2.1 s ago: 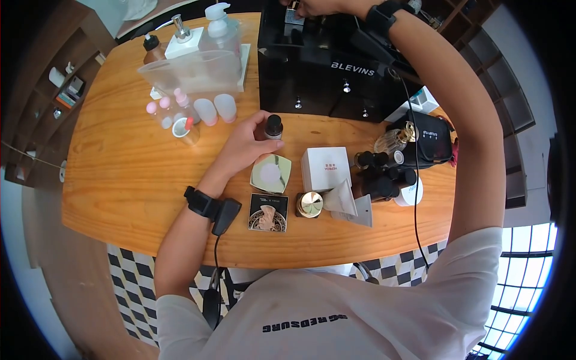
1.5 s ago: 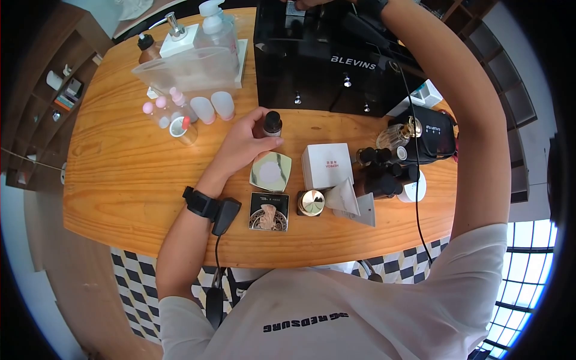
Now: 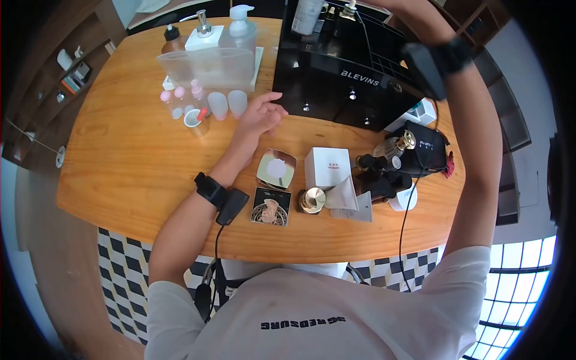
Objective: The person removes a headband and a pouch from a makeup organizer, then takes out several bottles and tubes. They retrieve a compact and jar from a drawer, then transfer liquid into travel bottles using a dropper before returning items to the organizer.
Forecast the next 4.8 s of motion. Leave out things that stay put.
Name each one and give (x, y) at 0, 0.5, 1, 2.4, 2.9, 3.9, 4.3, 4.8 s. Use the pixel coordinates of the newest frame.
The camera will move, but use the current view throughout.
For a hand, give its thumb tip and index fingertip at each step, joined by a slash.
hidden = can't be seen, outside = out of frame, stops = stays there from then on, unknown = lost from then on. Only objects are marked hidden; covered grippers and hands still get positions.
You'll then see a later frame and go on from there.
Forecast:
small clear bottle with black cap: (307, 14) (295, 10) (294, 17) stops
white carton with red stripe: (328, 167) (328, 167) (328, 167) (328, 167) (327, 172) (311, 145) (339, 70) (331, 36)

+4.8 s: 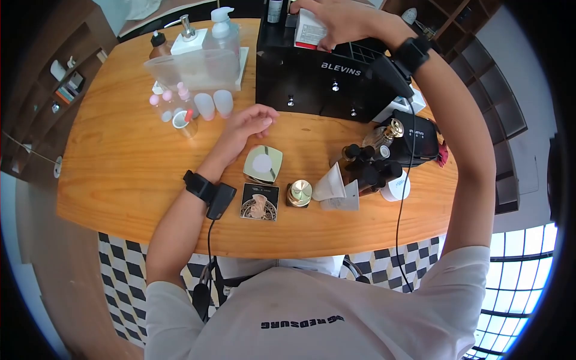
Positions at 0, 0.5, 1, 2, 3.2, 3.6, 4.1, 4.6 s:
white carton with red stripe: (311, 31) (318, 31) (318, 29) (325, 28) stops
hair clip on black card: (259, 202) (259, 202) (259, 202) (259, 202) (248, 197) (320, 30) (314, 42) hidden
left hand: (269, 120)/(276, 118) (270, 120)/(276, 119) (272, 121)/(277, 120) (253, 101)/(267, 113) (244, 99)/(264, 107) (249, 104)/(266, 110) stops
right hand: (325, 44)/(296, 9) (328, 41)/(306, 20) (327, 40)/(305, 14) (266, 182)/(252, 161) (259, 185)/(242, 174) (330, 19)/(332, 4) (327, 32)/(334, 30) (329, 47)/(312, 43)

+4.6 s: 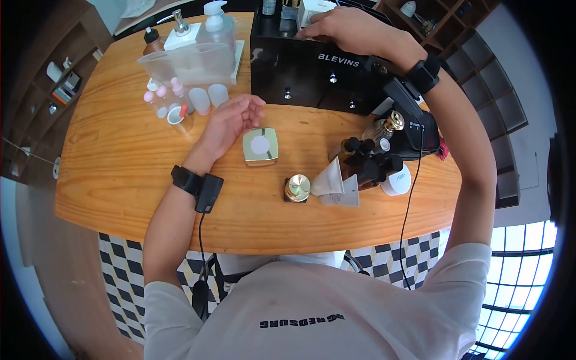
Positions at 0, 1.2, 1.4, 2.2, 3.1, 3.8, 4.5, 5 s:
small jar with round gold lid: (297, 187) (297, 187) (297, 187) (297, 187) (295, 179) (284, 18) hidden hidden
left hand: (246, 98)/(261, 104) (274, 129)/(277, 127) (276, 128)/(278, 128) (279, 159)/(287, 135) (299, 195)/(304, 169) (286, 31)/(291, 15) (286, 30)/(278, 25) (286, 31)/(280, 26)
right hand: (325, 37)/(307, 34) (447, 105)/(442, 100) (446, 112)/(440, 106) (434, 113)/(427, 107) (430, 116)/(425, 111) (436, 117)/(429, 117) (429, 118)/(424, 116) (431, 116)/(427, 115)

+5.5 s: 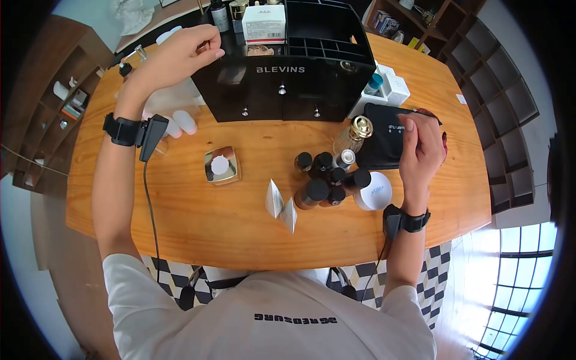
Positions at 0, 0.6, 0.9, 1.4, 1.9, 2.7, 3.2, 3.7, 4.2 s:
square gold-lidded cream jar: (221, 166) (221, 166) (225, 168) (250, 165) (247, 152) (247, 152) (243, 157) (248, 161) (245, 162)
white squeeze tube: (274, 199) (274, 199) (274, 199) (274, 199) (274, 199) (271, 199) (266, 168) (263, 169) (255, 164)
white squeeze tube with red logo: (288, 216) (288, 216) (288, 216) (288, 216) (288, 216) (287, 211) (287, 178) (294, 172) (294, 172)
left hand: (218, 54)/(210, 49) (213, 117)/(211, 107) (234, 188)/(245, 148) (254, 182)/(266, 151) (257, 169)/(257, 134) (257, 169)/(258, 135) (251, 181)/(253, 137) (264, 197)/(263, 147) (263, 181)/(262, 140)
right hand: (408, 119)/(404, 118) (386, 126)/(387, 115) (374, 132)/(380, 114) (323, 220)/(320, 164) (286, 247)/(265, 186) (296, 210)/(266, 196) (280, 177)/(265, 163) (260, 167)/(266, 153) (257, 147)/(256, 143)

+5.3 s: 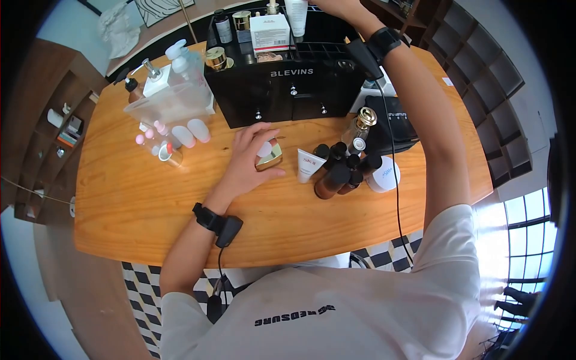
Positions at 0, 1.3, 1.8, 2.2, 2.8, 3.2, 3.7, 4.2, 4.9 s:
white squeeze tube: (296, 16) (296, 28) stops
white squeeze tube with red logo: (309, 165) (309, 165) (309, 165) (303, 157) (312, 25) (305, 31) (306, 36) stops
left hand: (282, 174)/(277, 133) (278, 170)/(278, 135) (280, 172)/(278, 136) (281, 171)/(278, 135) (278, 171)/(278, 136) (279, 171)/(279, 135) (279, 171)/(278, 135) (280, 171)/(278, 136) (267, 171)/(279, 131)
right hand: outside (301, 1)/outside (291, 96)/(312, 82) (311, 142)/(315, 129) outside outside outside (369, 58)/(363, 54) (348, 102)/(357, 97)

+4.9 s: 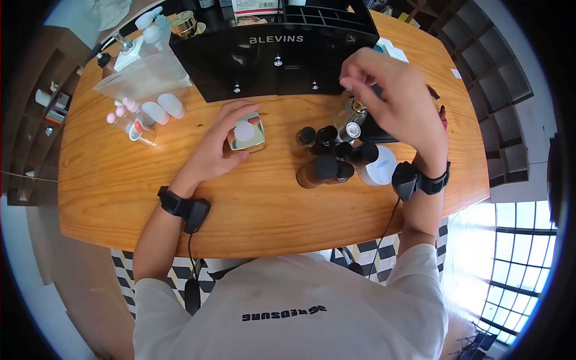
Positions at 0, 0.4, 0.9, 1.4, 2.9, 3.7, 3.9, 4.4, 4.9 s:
square gold-lidded cream jar: (246, 133) (246, 133) (246, 135) (245, 135) (245, 133) (245, 134) (237, 135) (228, 132) (233, 133)
white dropper bottle with silver collar: (350, 132) (350, 132) (344, 135) (380, 47) outside stops
ribbed glass bottle with gold cap: (351, 112) (351, 112) (351, 112) (351, 112) (351, 109) (288, 112) (264, 122) (251, 163) (252, 155)
left hand: (242, 154)/(257, 108) (248, 156)/(259, 111) (249, 156)/(260, 116) (249, 157)/(259, 118) (248, 152)/(257, 112) (249, 153)/(257, 113) (243, 148)/(248, 108) (236, 148)/(249, 112) (233, 143)/(252, 117)
right hand: (344, 79)/(357, 75) (364, 114)/(351, 100) (355, 135)/(338, 117) (411, 36)/(396, 10) (356, 110)/(342, 87) (286, 113)/(275, 96) (261, 126)/(254, 115) (248, 173)/(234, 159) (341, 94)/(318, 83)

